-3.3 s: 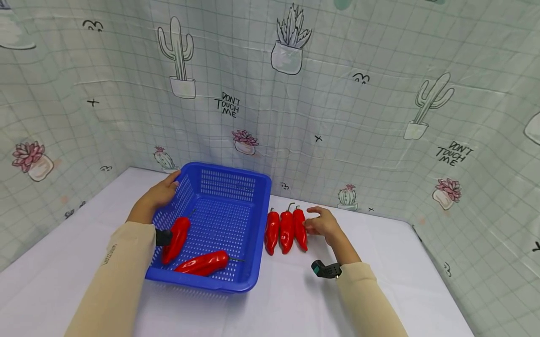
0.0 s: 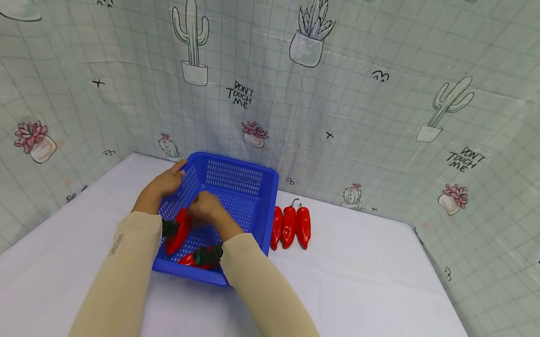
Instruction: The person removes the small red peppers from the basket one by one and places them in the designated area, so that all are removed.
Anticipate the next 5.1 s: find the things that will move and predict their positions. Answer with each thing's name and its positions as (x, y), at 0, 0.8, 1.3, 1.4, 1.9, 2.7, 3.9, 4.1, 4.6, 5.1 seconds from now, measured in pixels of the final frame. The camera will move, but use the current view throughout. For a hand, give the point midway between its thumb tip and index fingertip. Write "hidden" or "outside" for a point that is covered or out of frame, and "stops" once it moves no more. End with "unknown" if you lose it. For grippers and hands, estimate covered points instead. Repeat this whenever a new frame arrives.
small red pepper: (179, 231) (181, 221) (179, 213) (179, 216) (187, 215) (189, 213) (191, 201) (190, 197) (207, 188) (232, 187)
right hand: (192, 213) (189, 201) (186, 199) (186, 199) (195, 198) (196, 196) (199, 184) (199, 180) (215, 172) (239, 172)

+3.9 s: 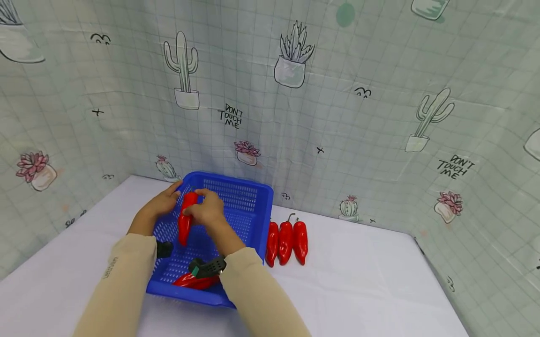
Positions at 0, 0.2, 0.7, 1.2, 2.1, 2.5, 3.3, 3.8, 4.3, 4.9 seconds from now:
small red pepper: (186, 218) (185, 214) (202, 206) (228, 205) (295, 218) (308, 223) (328, 232) (327, 239) (317, 243) (307, 243)
right hand: (193, 201) (193, 198) (208, 189) (231, 188) (292, 196) (304, 200) (323, 214) (325, 224) (325, 229) (333, 221)

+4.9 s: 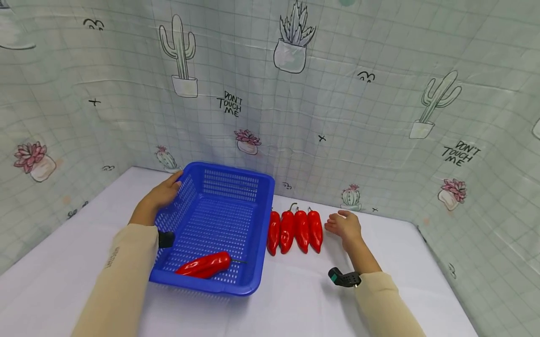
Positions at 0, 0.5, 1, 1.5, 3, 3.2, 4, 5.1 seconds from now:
small red pepper: (206, 265) (206, 265) (206, 265) (206, 265) (173, 249) (176, 253) (174, 246) (193, 213)
right hand: (334, 211) (289, 186) (232, 198) (210, 238) (188, 224) (186, 230) (182, 222) (196, 196)

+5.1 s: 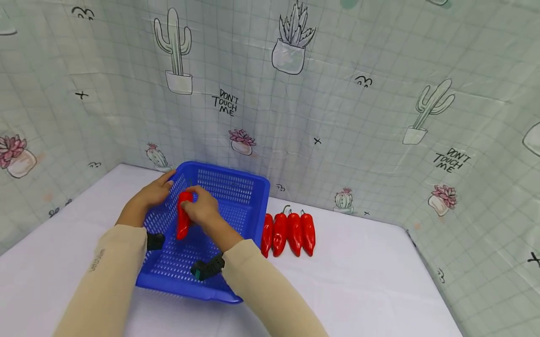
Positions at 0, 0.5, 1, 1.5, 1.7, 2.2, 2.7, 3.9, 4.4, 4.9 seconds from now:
small red pepper: (184, 214) (214, 192) (266, 185) (306, 193) (318, 204) (323, 226) (320, 237) stops
right hand: (188, 197) (219, 175) (268, 170) (307, 178) (318, 190) (327, 212) (329, 220) (329, 229) (327, 233) (328, 220)

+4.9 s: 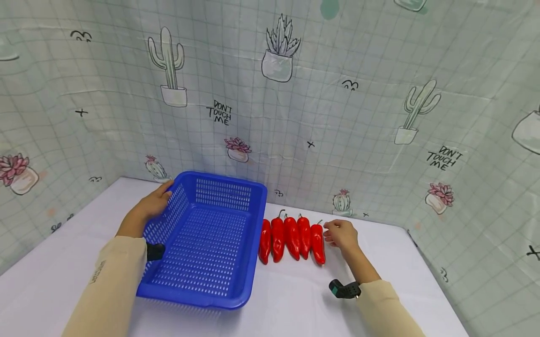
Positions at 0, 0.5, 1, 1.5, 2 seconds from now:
right hand: (326, 223) (252, 184) (192, 216) (191, 263) (200, 287)

